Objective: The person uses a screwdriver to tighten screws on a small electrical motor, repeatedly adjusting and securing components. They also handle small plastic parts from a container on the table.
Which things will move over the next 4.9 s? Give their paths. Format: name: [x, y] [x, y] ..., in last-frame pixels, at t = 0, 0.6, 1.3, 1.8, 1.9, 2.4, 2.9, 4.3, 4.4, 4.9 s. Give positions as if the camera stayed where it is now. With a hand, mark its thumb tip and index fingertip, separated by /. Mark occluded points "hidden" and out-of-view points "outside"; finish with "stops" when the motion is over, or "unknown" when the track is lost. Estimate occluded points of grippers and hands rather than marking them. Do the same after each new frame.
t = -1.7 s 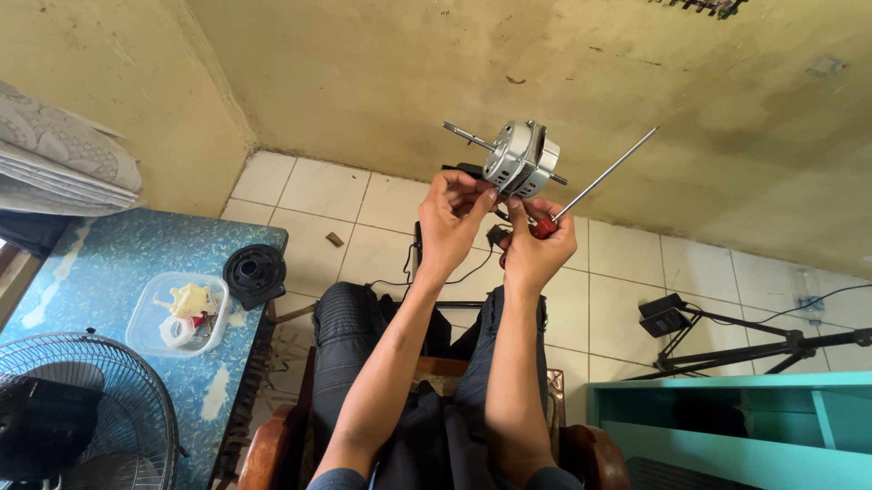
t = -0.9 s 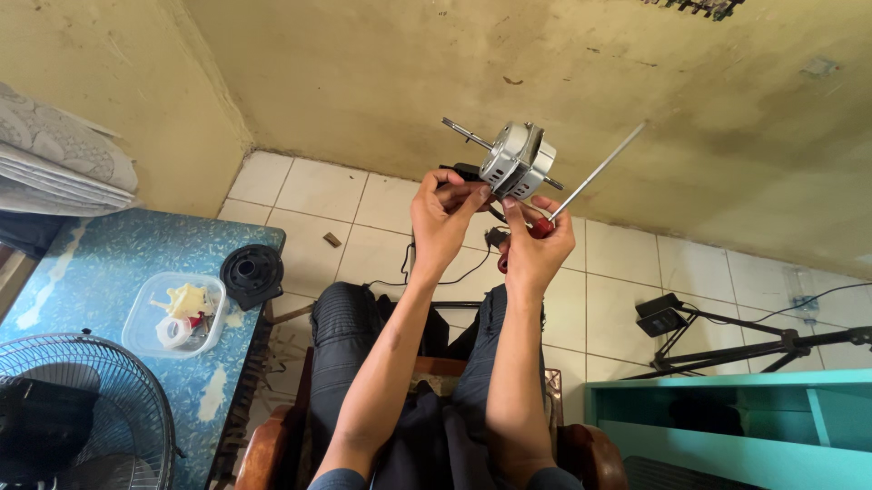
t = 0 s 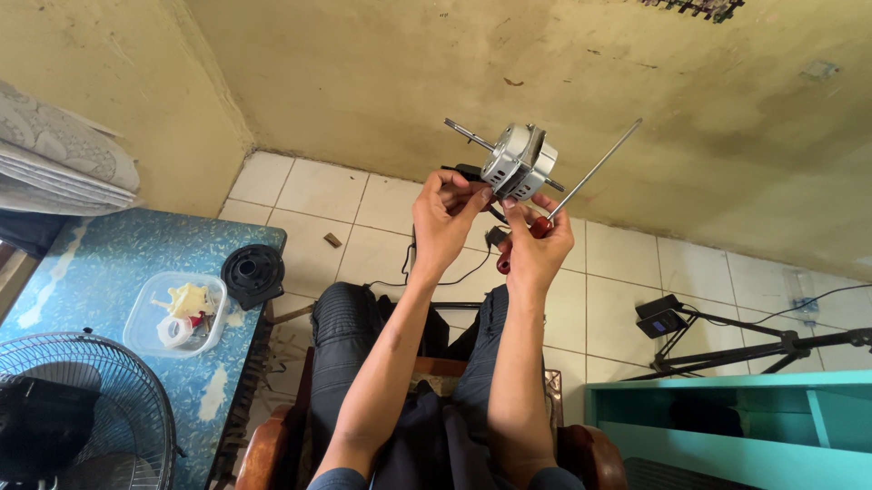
red-handled screwdriver: [570, 197] [568, 196] [562, 189] [558, 222] [542, 240] [529, 274] [537, 274] [542, 267] stops
left hand: [482, 193]/[465, 186] [506, 206]/[483, 188] [497, 200]/[485, 181] [478, 195]/[468, 170] [477, 195]/[466, 168] [476, 193]/[468, 166] [479, 195]/[473, 178] [466, 189]/[467, 174] stops
right hand: [510, 203]/[532, 199] [513, 202]/[531, 200] [508, 202]/[522, 208] [530, 249]/[543, 241] [526, 274]/[535, 266] [530, 289]/[539, 291] [538, 281]/[546, 282] [538, 279]/[552, 268] [541, 277]/[552, 267] [550, 268]/[551, 265]

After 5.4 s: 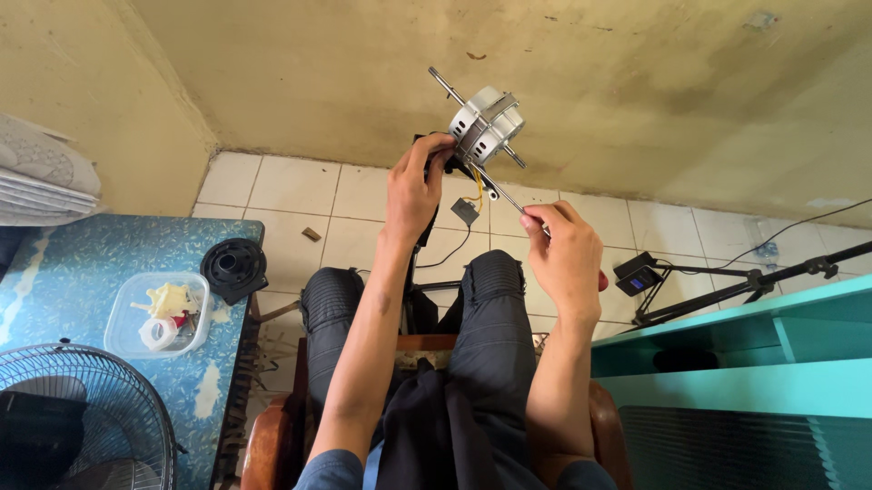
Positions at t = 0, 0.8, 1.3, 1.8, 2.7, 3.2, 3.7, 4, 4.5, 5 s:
red-handled screwdriver: [523, 212] [516, 208] [509, 211] [507, 210] [507, 218] [510, 225] [525, 223] stops
left hand: [442, 154]/[445, 137] [442, 152]/[441, 138] [438, 149]/[438, 133] [441, 156]/[442, 132] [475, 185]/[477, 168] [475, 182]/[478, 167] [476, 179]/[477, 163] [472, 174]/[470, 158] [451, 157]/[439, 135] [449, 154]/[442, 125]
right hand: [525, 217]/[526, 214] [517, 212]/[518, 209] [504, 217]/[511, 213] [503, 210]/[511, 210] [491, 218]/[511, 194] [505, 246]/[520, 216] [529, 250]/[542, 233] [525, 244]/[547, 231] [537, 242]/[549, 233] [536, 248]/[556, 236]

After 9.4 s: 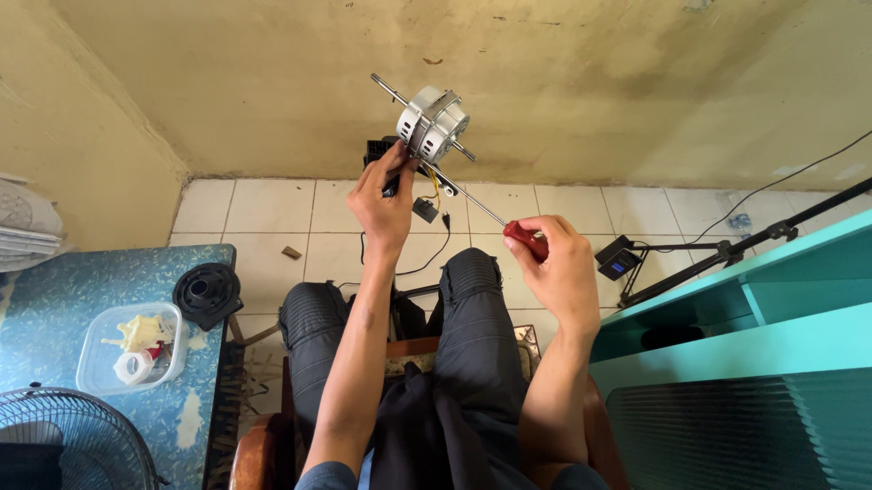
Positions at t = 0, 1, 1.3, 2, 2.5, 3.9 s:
right hand: [507, 239]/[522, 226] [498, 238]/[519, 235] [499, 241]/[521, 221] [507, 242]/[527, 226] [507, 230]/[521, 219] [493, 240]/[494, 238]

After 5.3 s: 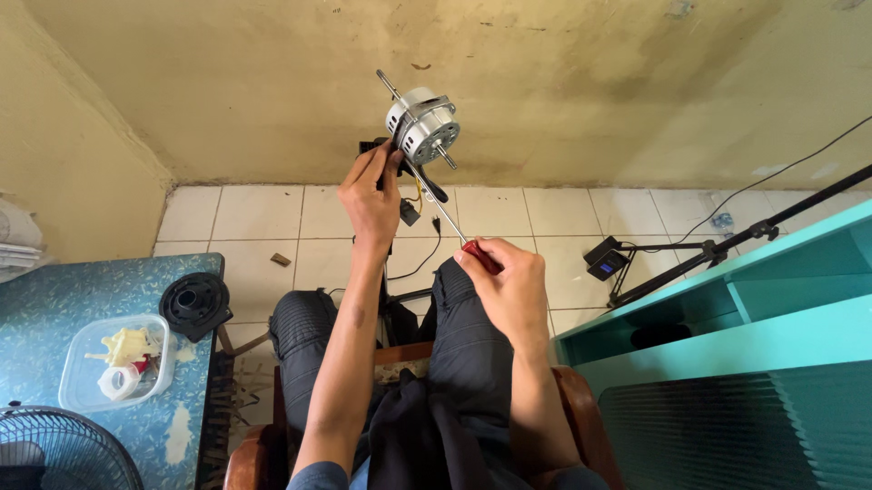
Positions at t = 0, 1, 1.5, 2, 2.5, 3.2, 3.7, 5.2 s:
red-handled screwdriver: [456, 230] [470, 228] [481, 217] [481, 217] [479, 218] [480, 218] [476, 214] [462, 219]
right hand: [458, 253]/[468, 245] [476, 245]/[485, 230] [489, 239]/[503, 230] [491, 237]/[498, 219] [489, 241]/[494, 221] [485, 238]/[491, 226] [484, 231]/[490, 212] [471, 248]/[468, 220]

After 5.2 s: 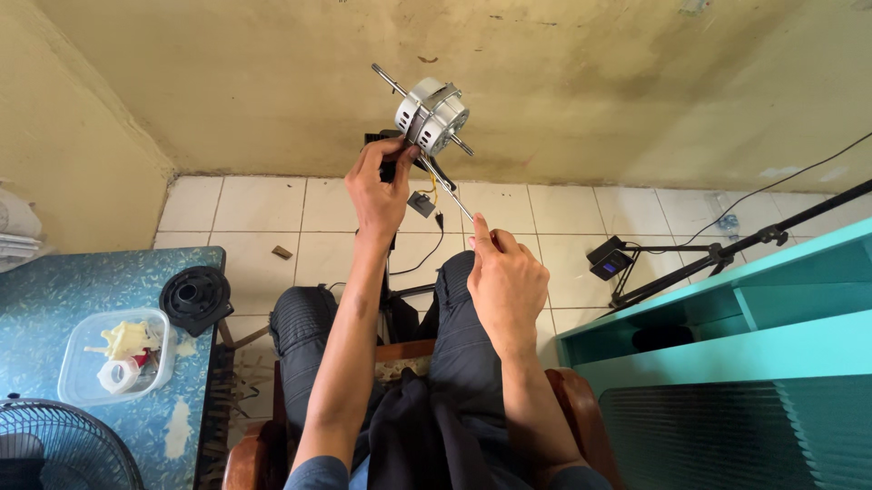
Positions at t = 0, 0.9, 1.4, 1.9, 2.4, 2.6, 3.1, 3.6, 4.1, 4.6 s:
red-handled screwdriver: [470, 216] [470, 219] [472, 215] [469, 218] [472, 220] [482, 230] [519, 163] [480, 139] [456, 146] [262, 242]
silver electric fan motor: [431, 116] [431, 118] [432, 117] [430, 116] [430, 118] [430, 120] [423, 114] [410, 114] [410, 119] [361, 119]
left hand: [412, 149]/[401, 145] [411, 151]/[399, 151] [412, 155]/[401, 141] [403, 155]/[398, 139] [406, 154]/[399, 140] [408, 157]/[399, 146] [428, 155]/[384, 112] [389, 138]/[351, 93] [387, 142]/[368, 119] [270, 224]/[291, 208]
right hand: [478, 247]/[476, 218] [479, 248]/[473, 223] [480, 245]/[477, 219] [479, 250]/[474, 222] [475, 242]/[474, 221] [477, 247]/[483, 220] [500, 190]/[506, 173] [466, 171]/[470, 153] [443, 179]/[446, 160] [285, 278]/[281, 245]

